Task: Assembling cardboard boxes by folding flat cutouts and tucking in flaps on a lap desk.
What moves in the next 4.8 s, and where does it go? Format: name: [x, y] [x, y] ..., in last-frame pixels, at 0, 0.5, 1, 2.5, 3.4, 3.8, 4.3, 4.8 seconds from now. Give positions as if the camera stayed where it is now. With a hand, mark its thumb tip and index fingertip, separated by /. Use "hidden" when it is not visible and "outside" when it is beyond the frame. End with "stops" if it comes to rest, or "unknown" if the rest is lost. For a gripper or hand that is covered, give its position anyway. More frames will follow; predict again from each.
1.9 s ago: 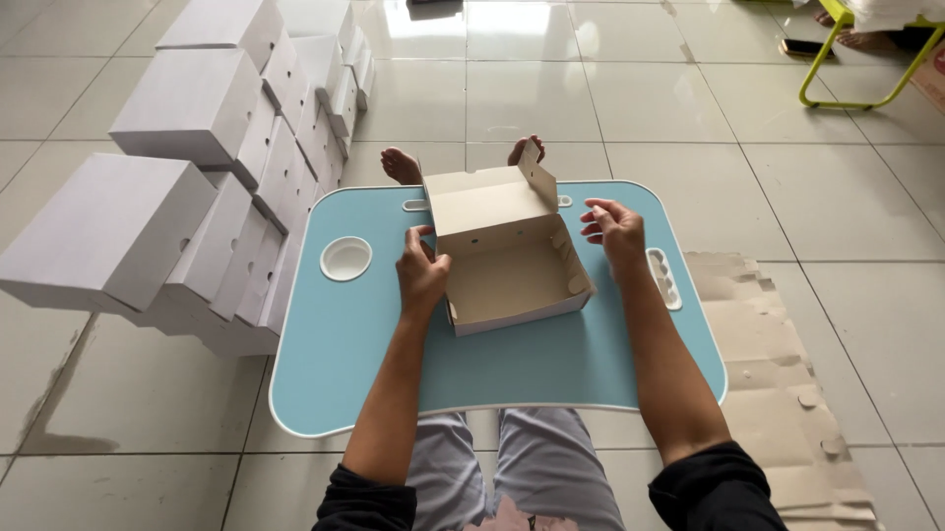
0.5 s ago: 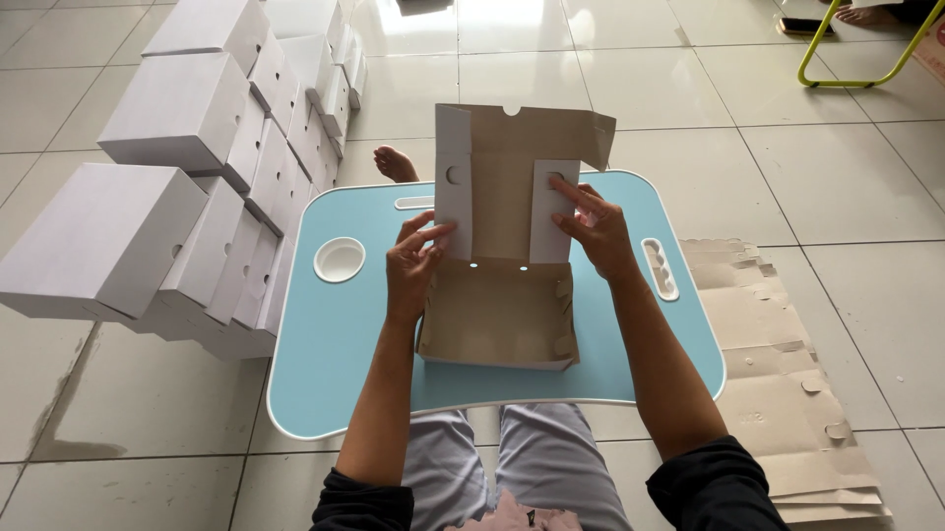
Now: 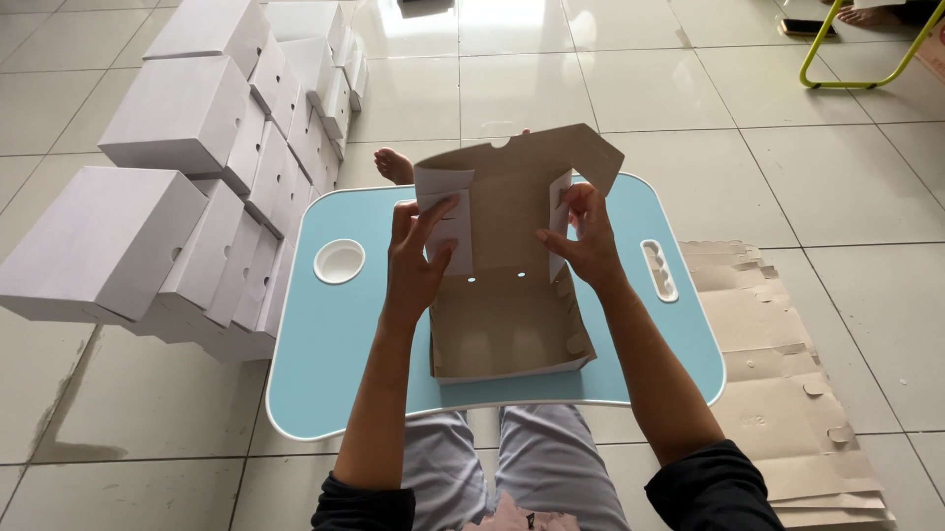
white cardboard box with hinged lid: [505, 258] [498, 254] [456, 266] [452, 253] [449, 251] [451, 251] [467, 245] [495, 258]
left hand: [453, 239]/[454, 199] [433, 247]/[438, 220] [633, 255]/[581, 201] [531, 223]/[534, 210] [525, 221]/[525, 213] [533, 226]/[528, 212] [551, 257]/[557, 203] [463, 270]/[390, 228]
right hand: [537, 233]/[562, 196] [524, 236]/[556, 197] [510, 222]/[532, 200] [536, 218]/[536, 220] [544, 215]/[543, 206] [533, 228]/[530, 213] [539, 205]/[553, 196] [566, 195]/[573, 205]

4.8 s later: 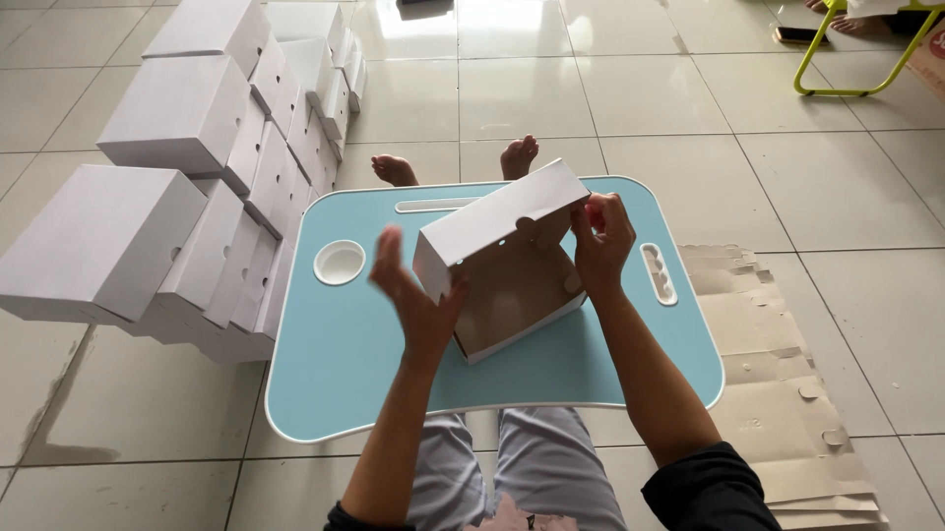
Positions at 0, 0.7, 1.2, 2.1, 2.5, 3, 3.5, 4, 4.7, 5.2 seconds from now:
left hand: [470, 274]/[397, 231] [474, 265]/[448, 244] [451, 256]/[445, 249] [446, 249]/[441, 245] [441, 246]/[434, 247] [447, 259]/[429, 250] [455, 253]/[430, 208] [437, 245]/[438, 226] [424, 265]/[434, 220] [384, 253]/[387, 221]
right hand: [574, 198]/[582, 208] [477, 229]/[470, 225] [468, 245]/[464, 238] [465, 253]/[456, 253] [459, 265]/[456, 249] [464, 257]/[460, 229] [499, 256]/[487, 230] [557, 249]/[561, 231] [573, 244]/[552, 216] [601, 245]/[578, 194]

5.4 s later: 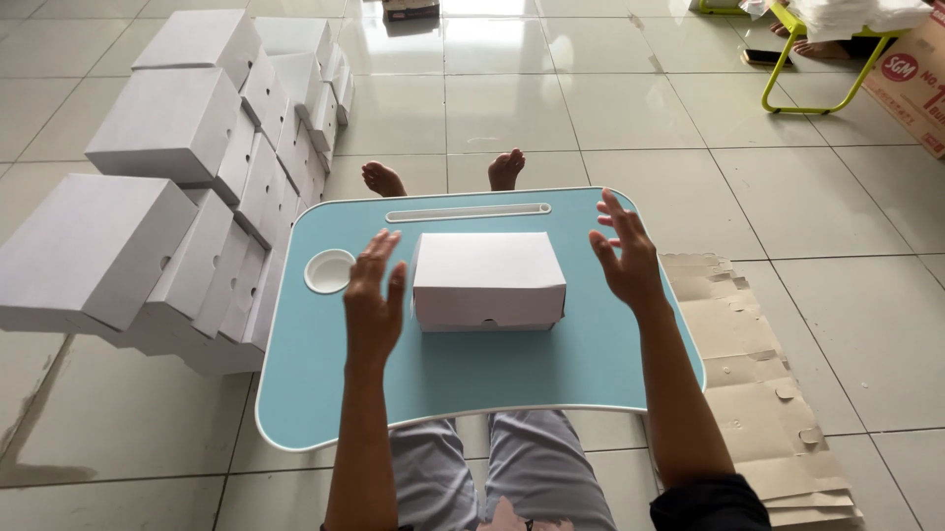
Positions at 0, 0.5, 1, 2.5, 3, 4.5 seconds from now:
white cardboard box with hinged lid: [489, 279] [482, 281] [472, 287] [483, 285] [484, 288] [455, 285]
left hand: [400, 266]/[399, 235] [441, 320]/[436, 285] [448, 330]/[450, 297] [554, 309]/[567, 279] [562, 300]/[569, 275] [433, 315]/[409, 284]
right hand: [593, 234]/[604, 192] [540, 320]/[550, 277] [543, 336]/[551, 324] [564, 332]/[581, 310] [561, 333]/[579, 309] [512, 331]/[510, 294]

